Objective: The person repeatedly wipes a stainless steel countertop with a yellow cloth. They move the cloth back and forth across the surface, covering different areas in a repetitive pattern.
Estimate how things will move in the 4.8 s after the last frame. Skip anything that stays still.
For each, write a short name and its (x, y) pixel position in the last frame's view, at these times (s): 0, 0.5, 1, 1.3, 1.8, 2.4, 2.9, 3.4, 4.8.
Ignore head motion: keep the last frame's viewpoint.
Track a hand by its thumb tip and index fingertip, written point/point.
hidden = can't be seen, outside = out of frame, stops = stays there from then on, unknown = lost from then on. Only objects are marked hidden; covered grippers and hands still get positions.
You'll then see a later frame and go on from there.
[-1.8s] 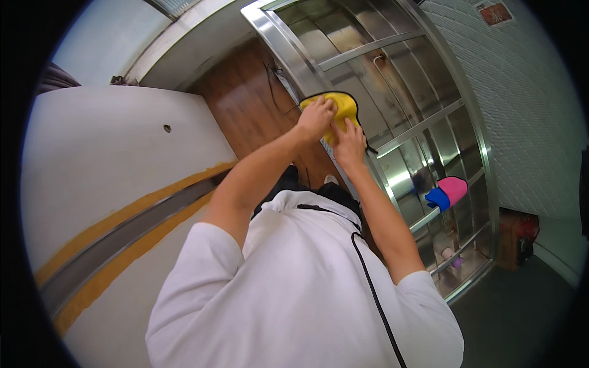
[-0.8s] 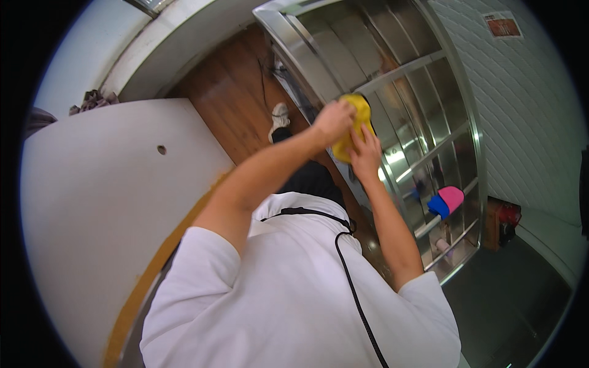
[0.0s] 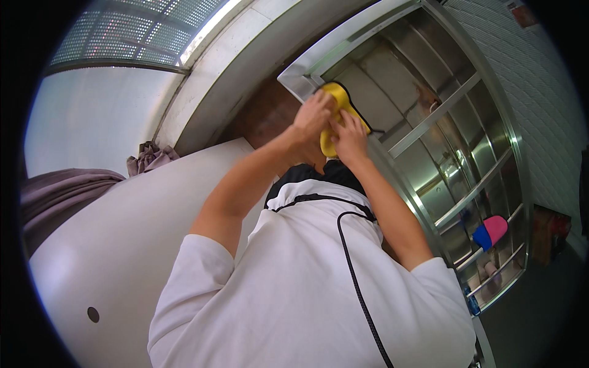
yellow cloth with black trim: (338, 114) (349, 129) (343, 118) (353, 127) (318, 87) (317, 88) (338, 60) (321, 72) (388, 26)
left hand: (324, 127)/(336, 112) (334, 140)/(350, 123) (327, 130)/(338, 116) (335, 135)/(348, 119) (304, 105)/(318, 87) (301, 97)/(323, 87) (317, 54)/(342, 59) (304, 60)/(320, 67) (386, 25)/(390, 32)
right hand: (334, 139)/(330, 120) (346, 156)/(346, 137) (338, 145)/(339, 127) (350, 151)/(351, 132) (312, 111)/(315, 95) (296, 99)/(307, 87) (315, 57)/(331, 53) (293, 75)/(310, 70) (370, 25)/(392, 24)

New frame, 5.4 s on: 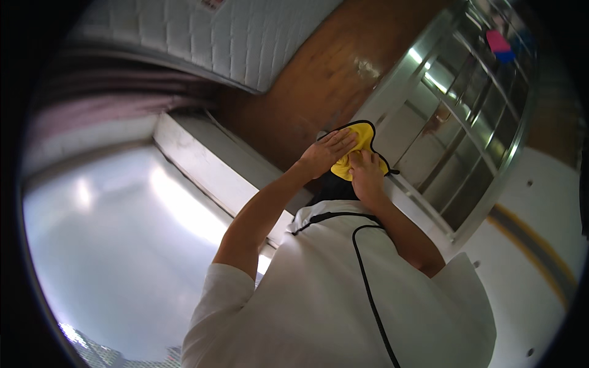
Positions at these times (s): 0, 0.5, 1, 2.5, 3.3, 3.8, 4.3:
yellow cloth with black trim: (356, 149) (371, 163) (371, 113) (404, 79) (419, 57) (410, 79) (428, 56)
left hand: (336, 157)/(354, 141) (348, 168)/(370, 159) (353, 98)/(382, 104) (390, 62)/(413, 73) (406, 38)/(427, 51) (393, 61)/(413, 73) (416, 41)/(434, 49)
right hand: (352, 171)/(351, 155) (363, 186)/(365, 170) (347, 125)/(368, 118) (373, 81)/(393, 77) (397, 52)/(410, 50) (387, 67)/(401, 67) (405, 51)/(422, 50)

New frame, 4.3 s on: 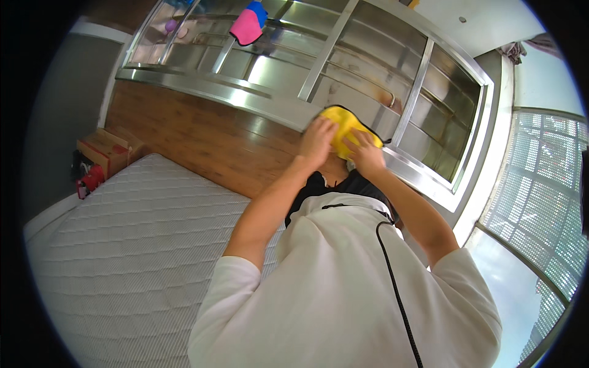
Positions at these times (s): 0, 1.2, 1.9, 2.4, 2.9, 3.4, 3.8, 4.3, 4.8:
yellow cloth with black trim: (347, 131) (300, 115) (268, 107) (216, 87) (230, 86) (175, 78) (187, 81) (168, 79) (166, 76)
left hand: (329, 144)/(336, 125) (283, 125)/(287, 108) (255, 113)/(259, 104) (202, 101)/(206, 81) (220, 92)/(223, 84) (165, 87)/(167, 70) (176, 91)/(182, 79) (154, 87)/(161, 75) (159, 81)/(162, 76)
right hand: (351, 157)/(343, 139) (310, 141)/(297, 122) (275, 129)/(265, 113) (222, 108)/(211, 93) (237, 106)/(228, 92) (183, 93)/(174, 80) (186, 98)/(180, 87) (170, 93)/(165, 84) (165, 91)/(162, 80)

